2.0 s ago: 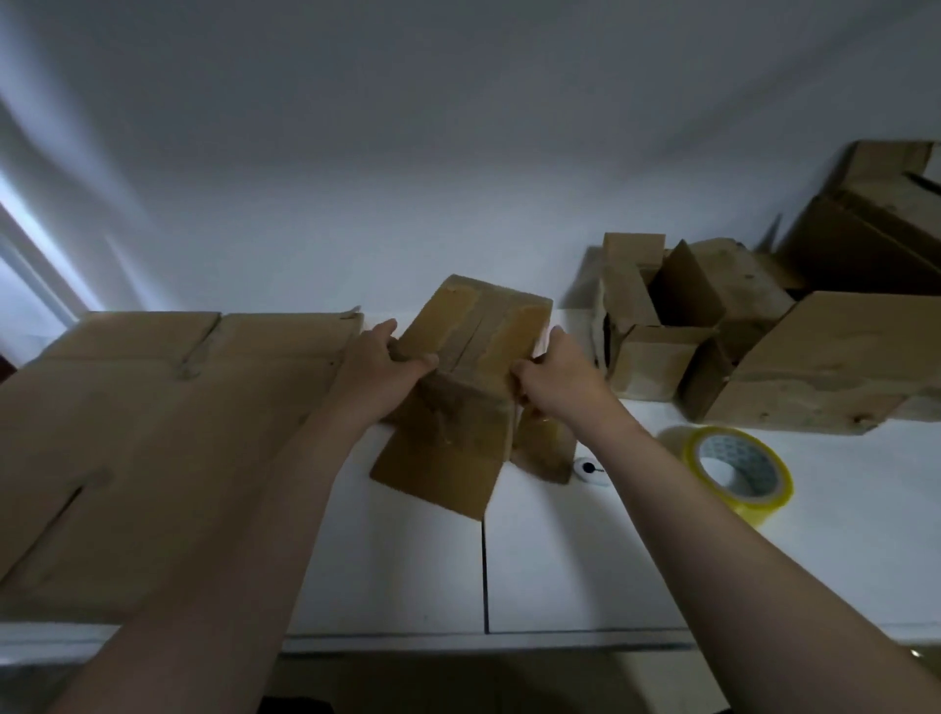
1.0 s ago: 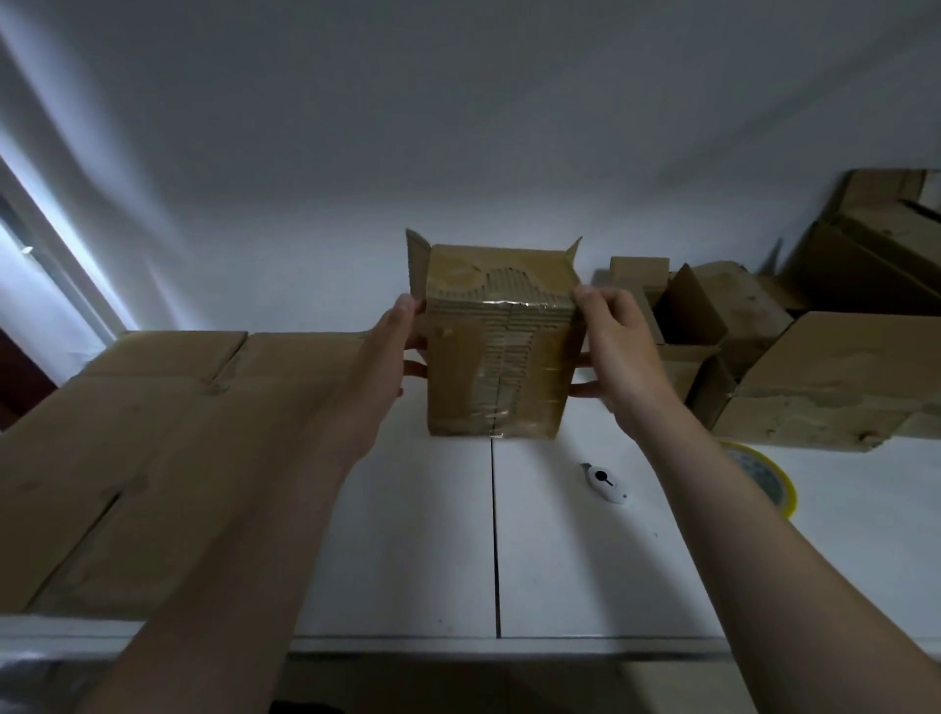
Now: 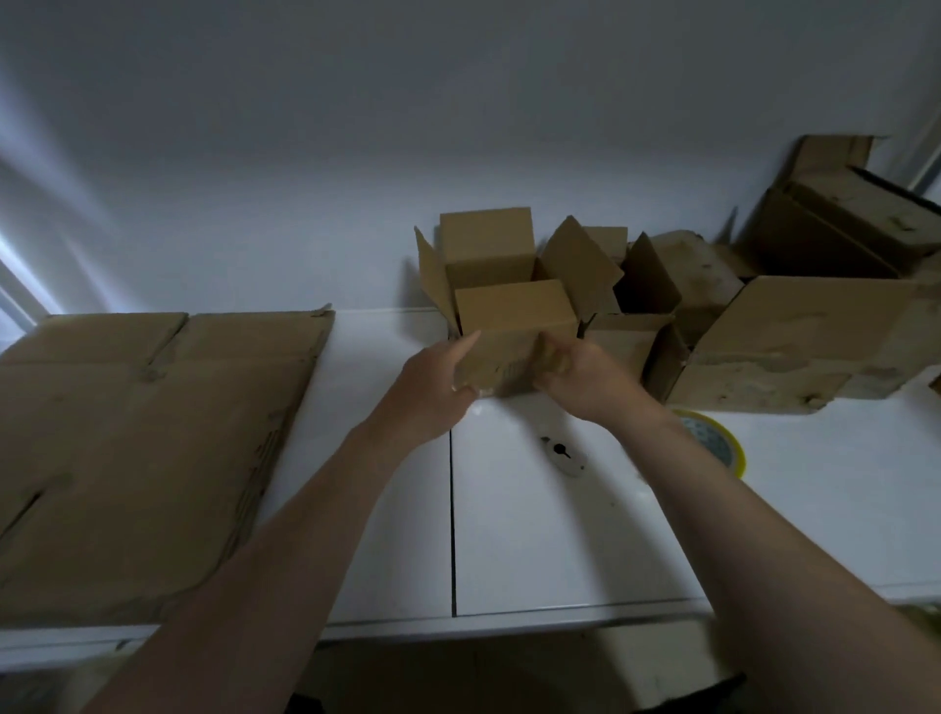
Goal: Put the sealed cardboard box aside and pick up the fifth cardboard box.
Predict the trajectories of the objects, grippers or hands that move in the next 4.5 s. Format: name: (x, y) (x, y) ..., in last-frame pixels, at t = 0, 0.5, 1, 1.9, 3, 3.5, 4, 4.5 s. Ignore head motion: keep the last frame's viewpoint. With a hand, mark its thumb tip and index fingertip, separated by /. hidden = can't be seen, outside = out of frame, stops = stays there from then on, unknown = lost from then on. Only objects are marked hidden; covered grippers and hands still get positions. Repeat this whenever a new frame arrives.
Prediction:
large cardboard box: (140, 449) (140, 449) (140, 449) (124, 431) (252, 371) (226, 423) (238, 429) (255, 408)
left hand: (478, 384)/(473, 326) (452, 400)/(452, 346) (234, 554)/(228, 456) (135, 486)/(139, 455) unknown
right hand: (535, 377)/(527, 359) (526, 396)/(518, 353) (314, 479)/(325, 423) (225, 472)/(279, 423) outside (144, 537)/(57, 409) outside/(10, 439) outside

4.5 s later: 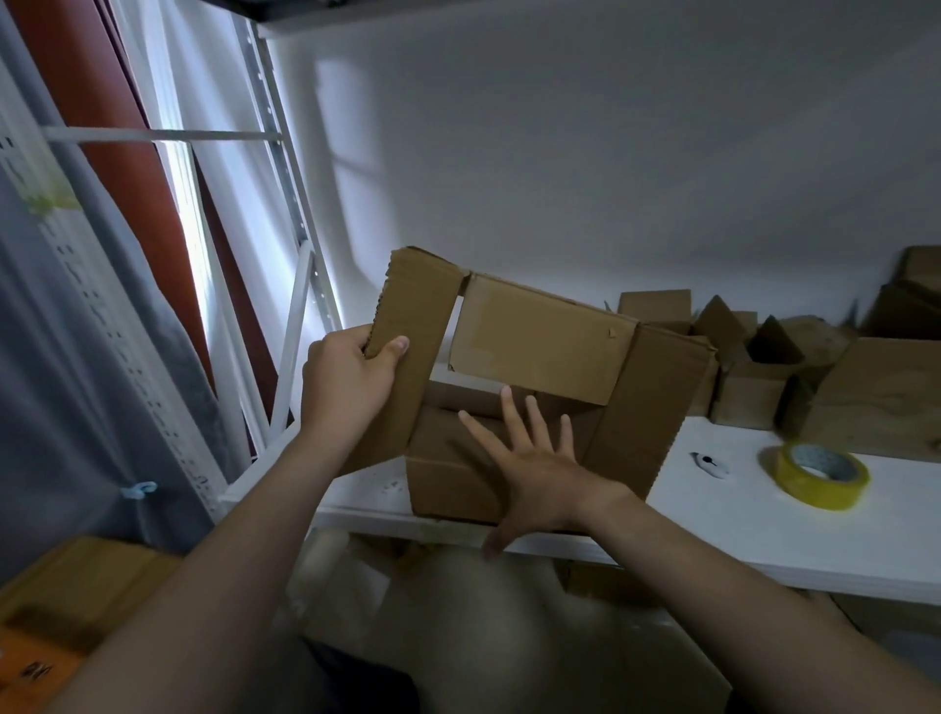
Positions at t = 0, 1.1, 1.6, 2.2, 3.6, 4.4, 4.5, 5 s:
large cardboard box: (518, 397) (507, 378) (465, 397) (468, 393) (481, 383) (528, 387) (522, 392) (471, 435)
left hand: (396, 327)/(389, 333) (383, 330)/(382, 345) (358, 421)/(353, 433) (474, 477)/(438, 449) (447, 428)/(414, 419) (472, 308)/(435, 292) (466, 309)/(431, 293) (434, 396)/(416, 377)
right hand: (486, 549)/(466, 410) (482, 419)/(512, 317) (471, 416)/(474, 379) (476, 427)/(463, 398) (540, 410)/(552, 389) (584, 283)/(575, 279) (573, 282)/(564, 279) (517, 360)/(503, 356)

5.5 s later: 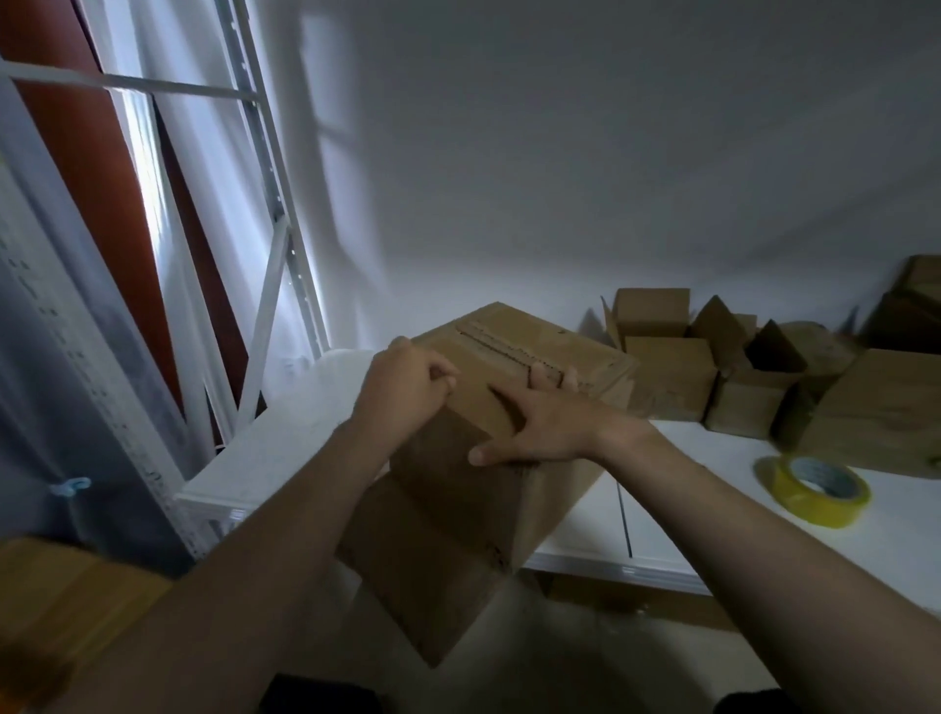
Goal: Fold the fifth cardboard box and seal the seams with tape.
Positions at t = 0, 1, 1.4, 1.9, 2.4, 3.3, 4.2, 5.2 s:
large cardboard box: (493, 449) (574, 473) (571, 466) (561, 460) (578, 470) (591, 466) stops
yellow tape roll: (820, 489) (820, 489) (820, 489) (820, 482) (754, 337) (599, 327) (571, 331) (591, 344)
left hand: (455, 378)/(460, 374) (634, 386)/(618, 367) (667, 370)/(615, 396) (667, 369)/(630, 402) (643, 331)/(626, 361) (572, 292)/(567, 301) (517, 332)/(522, 350) (528, 345)/(551, 357)
right hand: (470, 449)/(486, 381) (650, 457)/(623, 377) (818, 483)/(819, 476) (845, 504)/(835, 488) (775, 326)/(766, 327) (589, 312)/(606, 278) (584, 333)/(566, 290) (617, 341)/(581, 299)

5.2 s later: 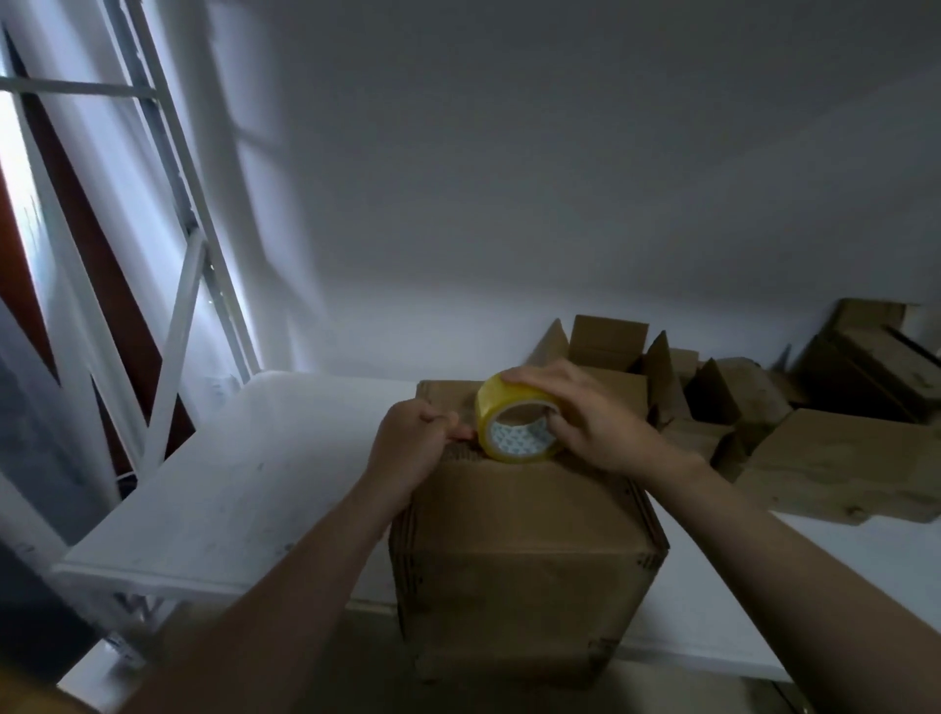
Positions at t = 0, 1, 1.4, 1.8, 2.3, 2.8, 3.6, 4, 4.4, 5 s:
large cardboard box: (526, 530) (526, 530) (526, 530) (526, 530) (526, 530) (526, 530) (519, 527) (461, 526) stops
yellow tape roll: (519, 418) (482, 418) (467, 419) (464, 420) (465, 423) (473, 419) (533, 416) (472, 413) (461, 411) (518, 421)
left hand: (452, 415)/(474, 434) (350, 447)/(356, 459) (375, 475)/(384, 481) (408, 486)/(414, 491) (386, 458)/(385, 446) (444, 481)/(407, 419) (440, 473)/(425, 420) (406, 464)/(389, 406) (434, 467)/(424, 410) (443, 474)/(417, 412)
right hand: (547, 413)/(507, 371) (517, 410)/(449, 394) (493, 424)/(431, 400) (493, 422)/(432, 405) (488, 425)/(431, 404) (498, 425)/(460, 367) (558, 429)/(550, 372) (494, 425)/(494, 371) (487, 428)/(482, 374) (532, 422)/(519, 381)

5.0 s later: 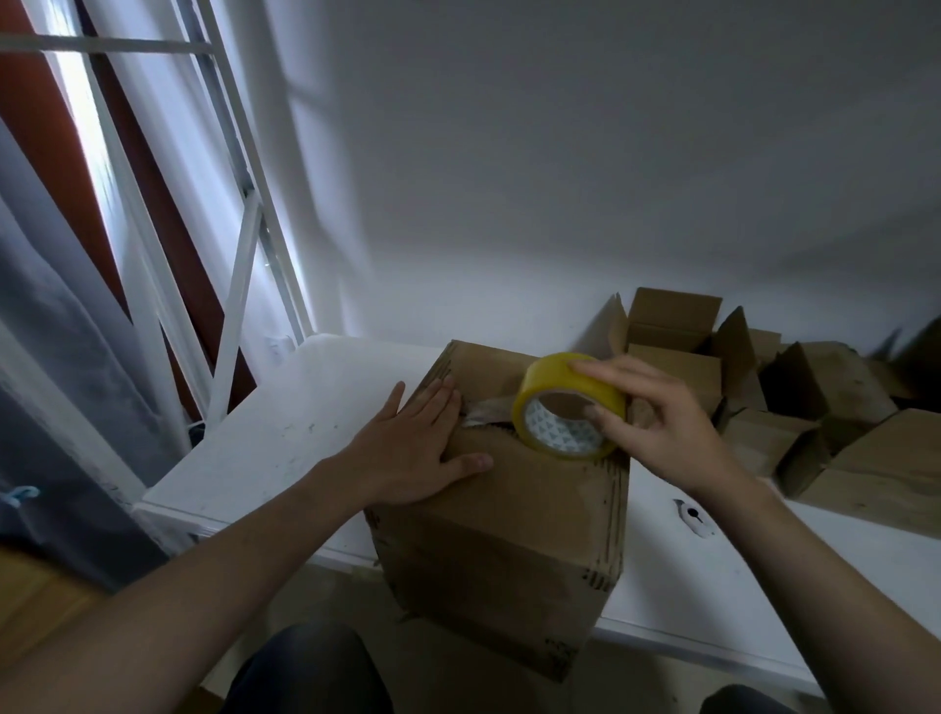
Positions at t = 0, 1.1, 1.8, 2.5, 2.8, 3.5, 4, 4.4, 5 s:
large cardboard box: (503, 504) (494, 493) (501, 494) (496, 491) (500, 485) (462, 443) (459, 428) (484, 428) (476, 409)
yellow tape roll: (569, 408) (597, 413) (664, 429) (695, 486) (692, 492) (593, 456) (514, 496) (475, 509) (460, 493)
left hand: (485, 457)/(461, 389) (562, 478)/(528, 403) (631, 484)/(582, 401) (616, 486)/(562, 407) (648, 550)/(623, 432) (508, 447)/(547, 384) (453, 469)/(494, 419) (430, 457)/(477, 415) (418, 414)/(411, 410)
right hand: (585, 409)/(572, 365) (625, 418)/(616, 361) (684, 426)/(664, 369) (714, 487)/(685, 446) (717, 498)/(698, 454) (600, 473)/(599, 411) (498, 535)/(506, 444) (438, 553)/(473, 448) (460, 406)/(454, 386)

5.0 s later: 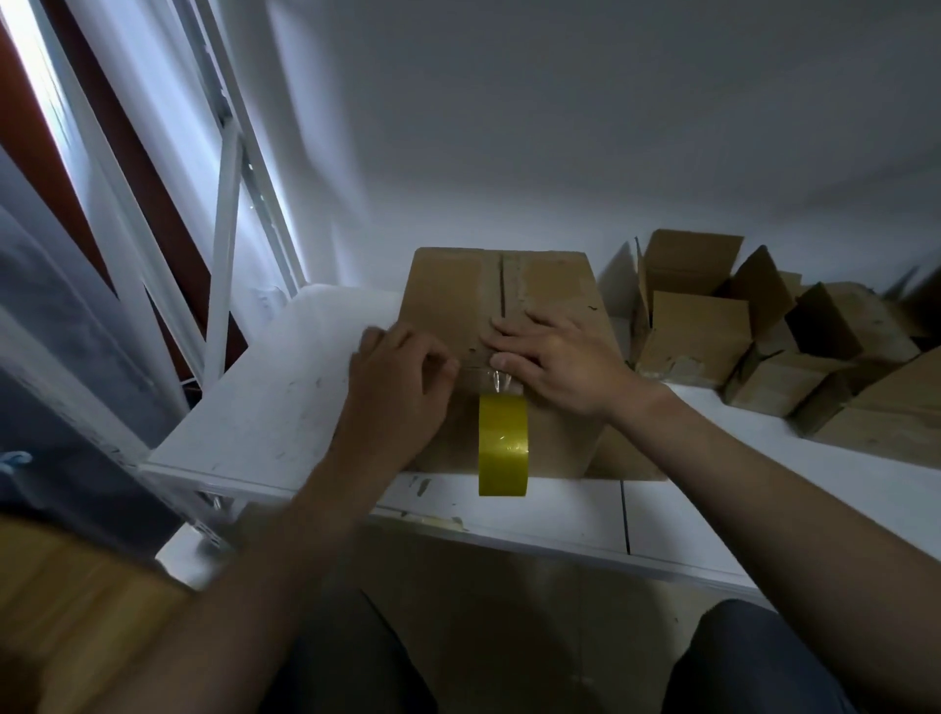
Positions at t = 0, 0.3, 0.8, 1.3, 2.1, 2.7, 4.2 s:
yellow tape roll: (503, 443) (506, 444) (504, 488) (505, 506) (513, 497) (512, 494) (497, 520)
small white box cutter: (716, 457) (716, 457) (716, 457) (716, 457) (716, 457) (700, 476) (633, 463)
left hand: (455, 363)/(446, 358) (504, 395)/(484, 385) (512, 442)/(511, 442) (510, 456)/(508, 454) (512, 456)/(498, 442) (509, 455)/(499, 441) (502, 461)/(494, 460)
right hand: (497, 354)/(484, 333) (487, 378)/(483, 333) (493, 408)/(491, 337) (495, 410)/(493, 334) (715, 458)/(710, 437) (700, 489)/(704, 474) (629, 462)/(642, 463)

